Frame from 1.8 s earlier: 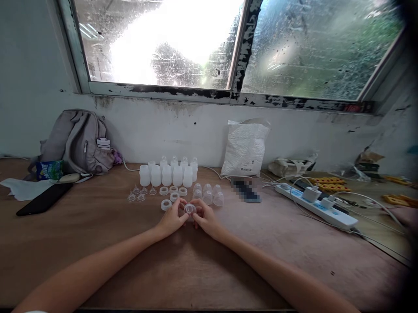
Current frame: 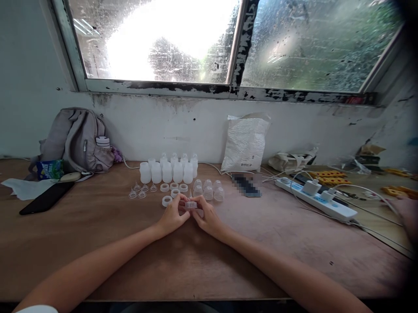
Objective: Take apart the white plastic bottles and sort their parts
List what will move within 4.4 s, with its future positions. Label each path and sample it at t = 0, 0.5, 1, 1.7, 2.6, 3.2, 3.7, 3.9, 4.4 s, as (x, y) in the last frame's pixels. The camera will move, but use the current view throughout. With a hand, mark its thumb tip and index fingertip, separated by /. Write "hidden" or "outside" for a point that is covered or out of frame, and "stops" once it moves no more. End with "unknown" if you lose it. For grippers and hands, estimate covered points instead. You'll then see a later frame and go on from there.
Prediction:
white plastic bottle: (152, 163) (152, 163) (151, 163) (173, 159) (201, 205) (200, 206) (195, 214) (196, 212) (194, 208)
white screw ring: (191, 205) (191, 210) (193, 210) (199, 196) (213, 195) (203, 195) (201, 194) (201, 194) (197, 191)
clear silicone nipple: (191, 201) (191, 209) (192, 208) (198, 199) (213, 193) (203, 192) (203, 188) (203, 187) (199, 183)
left hand: (190, 211)/(189, 204) (169, 170)/(172, 167) (153, 159)/(152, 158) (171, 148)/(172, 149) (209, 223)/(209, 199) (208, 222)/(208, 206) (204, 220)/(204, 215) (205, 218)/(204, 213) (205, 213)/(204, 202)
right hand: (193, 209)/(191, 202) (192, 212)/(190, 205) (192, 212)/(191, 206) (201, 196)/(203, 192) (207, 189)/(209, 188) (201, 202)/(199, 191) (202, 195)/(197, 190) (201, 196)/(198, 191) (200, 199)/(201, 191)

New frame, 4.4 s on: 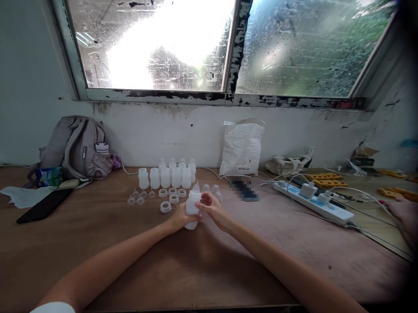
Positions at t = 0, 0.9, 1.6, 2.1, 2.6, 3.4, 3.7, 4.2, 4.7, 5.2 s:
white plastic bottle: (192, 213) (198, 213) (192, 184) (182, 171) (172, 196) (173, 222) (173, 223) (176, 225) (190, 230) (191, 233)
white screw ring: (195, 197) (201, 197) (194, 173) (185, 165) (178, 182) (181, 205) (182, 208) (186, 213) (200, 227) (201, 229)
clear silicone nipple: (196, 188) hidden hidden hidden (180, 177) (184, 198) (185, 200) (190, 208) (207, 224) (207, 227)
clear dome cap: (196, 197) (196, 197) (196, 197) (196, 197) (192, 192) (185, 195) (184, 200) (189, 207) (207, 223) (208, 225)
left hand: (203, 218)/(202, 207) (204, 220)/(206, 217) (200, 191)/(197, 183) (188, 179)/(179, 170) (182, 197)/(179, 191) (182, 225)/(185, 217) (184, 228)/(186, 219) (186, 232)/(190, 222) (196, 245)/(198, 226) (199, 249)/(197, 228)
right hand: (197, 204)/(198, 196) (196, 195)/(193, 196) (188, 173)/(190, 172) (194, 175)/(196, 179) (190, 192)/(191, 186) (181, 181)/(184, 191) (174, 180)/(180, 201) (178, 200)/(179, 209) (198, 195)/(193, 220) (198, 200)/(197, 225)

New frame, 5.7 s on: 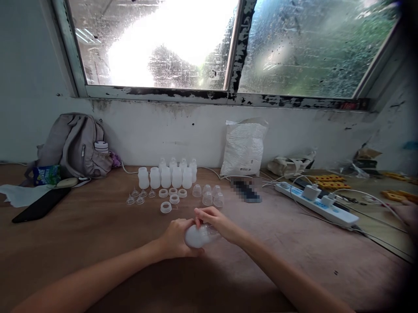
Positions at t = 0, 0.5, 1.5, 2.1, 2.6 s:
white plastic bottle: (194, 237) (195, 236) (193, 221) (189, 225) (164, 160)
white screw ring: (203, 234) (203, 234) (200, 207) (190, 207) (161, 145)
clear silicone nipple: (209, 233) (208, 233) (202, 202) (190, 200) (160, 139)
clear dome cap: (211, 232) (210, 233) (203, 203) (190, 202) (160, 139)
left hand: (201, 253)/(200, 232) (201, 250)/(199, 231) (201, 235)/(198, 214) (191, 213)/(187, 197) (162, 144)/(160, 138)
right hand: (196, 210)/(201, 230) (190, 217)/(201, 228) (215, 190)/(205, 201) (200, 204)/(195, 208) (201, 202)/(196, 207)

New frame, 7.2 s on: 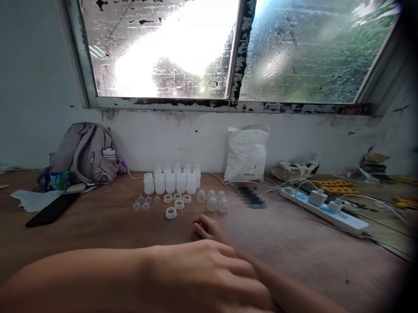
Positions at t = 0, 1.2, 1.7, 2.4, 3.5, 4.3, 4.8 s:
white screw ring: (171, 213) (201, 203) (195, 213) (192, 219) (190, 219) (190, 217) (193, 217)
clear silicone nipple: (146, 205) (189, 212) (192, 220) (192, 221) (190, 221) (191, 219) (193, 217)
left hand: outside (189, 213)/(190, 211) (194, 230)/(193, 205) (195, 226)/(194, 216) (194, 222)/(189, 217) (189, 209)/(190, 216) (194, 220)/(192, 221)
right hand: (196, 225)/(194, 226) (204, 206)/(204, 203) (196, 220)/(196, 206) (196, 215)/(196, 218) (197, 214)/(200, 225) (198, 214)/(195, 214) (198, 216)/(192, 209)

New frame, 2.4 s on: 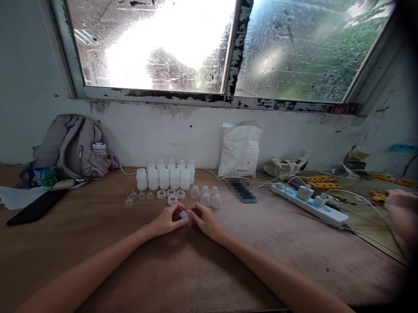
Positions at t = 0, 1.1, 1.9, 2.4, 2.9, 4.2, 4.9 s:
white screw ring: (185, 215) (182, 215) (183, 213) (185, 213) (186, 219) (188, 214) (196, 200)
clear silicone nipple: (185, 217) (183, 216) (184, 215) (185, 213) (186, 218) (188, 212) (195, 200)
white plastic bottle: (142, 179) (142, 179) (142, 179) (142, 179) (142, 179) (142, 180) (177, 199)
left hand: (188, 222)/(187, 212) (187, 218)/(182, 212) (182, 204)/(183, 211) (187, 215)/(185, 216) (184, 222)/(184, 222) (141, 171)/(141, 168) (182, 191)/(176, 186)
right hand: (189, 211)/(189, 214) (190, 210)/(193, 220) (190, 210)/(188, 210) (191, 211)/(184, 205) (189, 221)/(185, 216) (189, 219)/(188, 207) (196, 203)/(200, 195)

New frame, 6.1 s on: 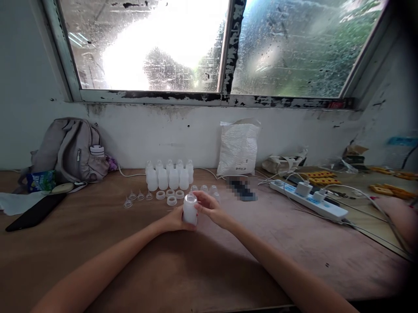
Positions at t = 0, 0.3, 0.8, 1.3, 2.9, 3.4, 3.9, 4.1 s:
white screw ring: (191, 199) (191, 201) (191, 201) (193, 198) (201, 194) (180, 186) stops
clear silicone nipple: (191, 195) (191, 198) (192, 198) (195, 192) (203, 185) (186, 182) (175, 180) (179, 180)
white plastic bottle: (189, 215) (191, 215) (190, 216) (189, 212) (196, 220) (178, 200) stops
left hand: (196, 230)/(198, 212) (197, 233)/(201, 208) (196, 231)/(200, 208) (195, 226)/(198, 206) (201, 227)/(204, 224) (185, 210)/(183, 201) (183, 200)/(176, 191) (186, 202)/(178, 193)
right hand: (195, 206)/(190, 196) (191, 215)/(188, 198) (192, 214)/(194, 198) (194, 210)/(195, 196) (192, 197)/(188, 191) (173, 189)/(174, 183) unknown

